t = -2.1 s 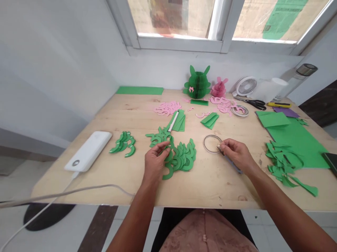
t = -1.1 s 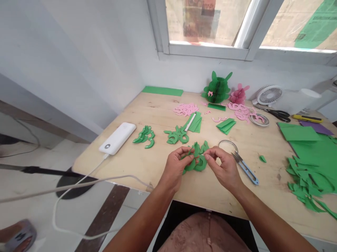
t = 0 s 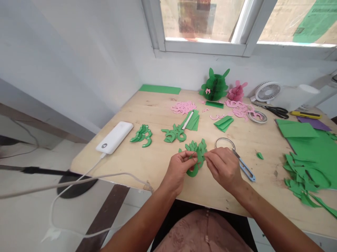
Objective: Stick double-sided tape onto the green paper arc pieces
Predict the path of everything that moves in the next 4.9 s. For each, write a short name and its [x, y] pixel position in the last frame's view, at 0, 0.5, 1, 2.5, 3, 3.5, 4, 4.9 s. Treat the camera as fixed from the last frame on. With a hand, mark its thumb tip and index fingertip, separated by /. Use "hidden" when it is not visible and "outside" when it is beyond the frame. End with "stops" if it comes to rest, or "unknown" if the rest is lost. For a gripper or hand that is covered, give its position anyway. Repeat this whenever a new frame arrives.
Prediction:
green paper arc piece: [199, 158] [202, 157] [203, 157] [207, 159] stops
left hand: [201, 159]/[198, 157] [205, 160]/[202, 156] [206, 161]/[204, 156] [209, 162]/[207, 158] [209, 163]/[209, 158] [209, 163]/[208, 157] [210, 163]/[208, 157] [208, 165]/[208, 158]
right hand: [207, 158]/[204, 159] [208, 161]/[205, 162] [210, 162]/[206, 163] [214, 165]/[208, 164] [215, 166]/[209, 165] [215, 167]/[209, 166] [218, 167]/[210, 164] [210, 158]/[215, 163]

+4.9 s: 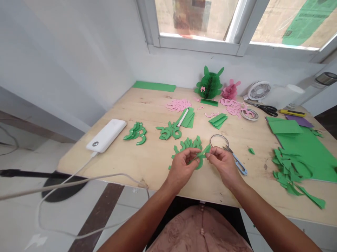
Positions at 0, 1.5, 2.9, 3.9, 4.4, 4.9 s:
green paper arc piece: [203, 153] [198, 157] [195, 156] [195, 162] stops
left hand: [202, 160]/[202, 154] [197, 161]/[195, 157] [198, 158]/[195, 152] [199, 158]/[195, 154] [198, 159]/[195, 154] [199, 164]/[197, 162]
right hand: [205, 153]/[209, 158] [230, 145]/[229, 147] [205, 167]/[202, 169] [202, 170]/[195, 171] [203, 170]/[197, 170] [206, 170]/[200, 169]

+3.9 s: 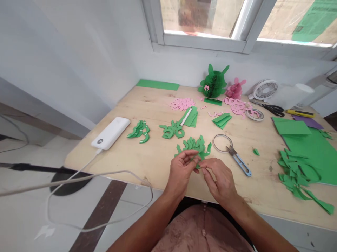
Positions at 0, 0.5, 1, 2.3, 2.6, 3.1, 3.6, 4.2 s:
green paper arc piece: [198, 162] [199, 163] [199, 163] [201, 152] stops
left hand: [202, 158]/[198, 154] [202, 159]/[198, 154] [202, 164]/[200, 162] [201, 161]/[195, 156] [203, 161]/[196, 155] stops
right hand: [206, 170]/[198, 171] [207, 170]/[201, 170] [209, 170]/[203, 169] [208, 165]/[204, 163] stops

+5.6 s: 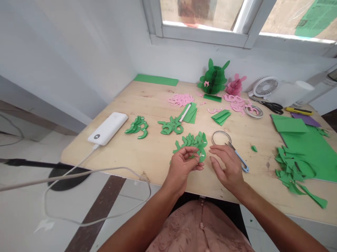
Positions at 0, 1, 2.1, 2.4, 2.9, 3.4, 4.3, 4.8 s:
left hand: [203, 158]/[197, 151] [201, 156]/[196, 151] [204, 156]/[201, 157] stops
right hand: [213, 159]/[208, 153] [201, 157]/[202, 158] [202, 157]/[203, 160] [203, 157]/[203, 160] [201, 157]/[202, 160] [201, 158]/[202, 161] stops

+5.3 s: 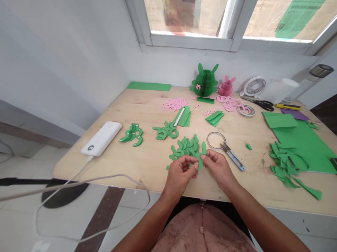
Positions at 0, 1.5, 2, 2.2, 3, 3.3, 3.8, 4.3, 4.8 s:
green paper arc piece: [201, 156] [208, 154] [215, 161] stops
left hand: [200, 165]/[197, 163] [204, 174]/[207, 164] [208, 175]/[210, 165] [207, 176]/[210, 165] [203, 168]/[206, 168] [206, 174]/[211, 168] [205, 171]/[208, 171] stops
right hand: [200, 156]/[205, 163] [213, 160]/[211, 157] [216, 162]/[211, 158] [212, 163]/[205, 157] [209, 161]/[205, 157] [208, 161]/[206, 157] [211, 163]/[207, 157] [217, 162]/[212, 153] [230, 157]/[230, 152]

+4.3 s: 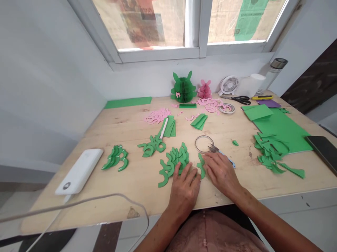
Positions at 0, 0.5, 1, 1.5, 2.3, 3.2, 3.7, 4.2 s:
blue thread snips: [220, 153] [219, 154] [222, 150] [249, 146] [239, 150] [233, 148] [233, 147] [225, 155]
thin double-sided tape roll: [204, 143] [204, 143] [204, 143] [204, 143] [204, 138] [211, 149] [213, 152] [214, 153]
left hand: [199, 180]/[202, 177] [199, 180]/[203, 176] [195, 181]/[200, 177] [192, 172]/[197, 169] [206, 148]/[207, 150] [214, 159]/[217, 147] [214, 155]/[217, 155] [215, 155]/[218, 154]
right hand: [208, 166]/[202, 158] [220, 158]/[220, 152] [224, 151]/[221, 152] [249, 143]/[246, 144] [240, 148]/[235, 148] [223, 151]/[223, 155] [233, 151]/[225, 150] [228, 158]/[220, 164]

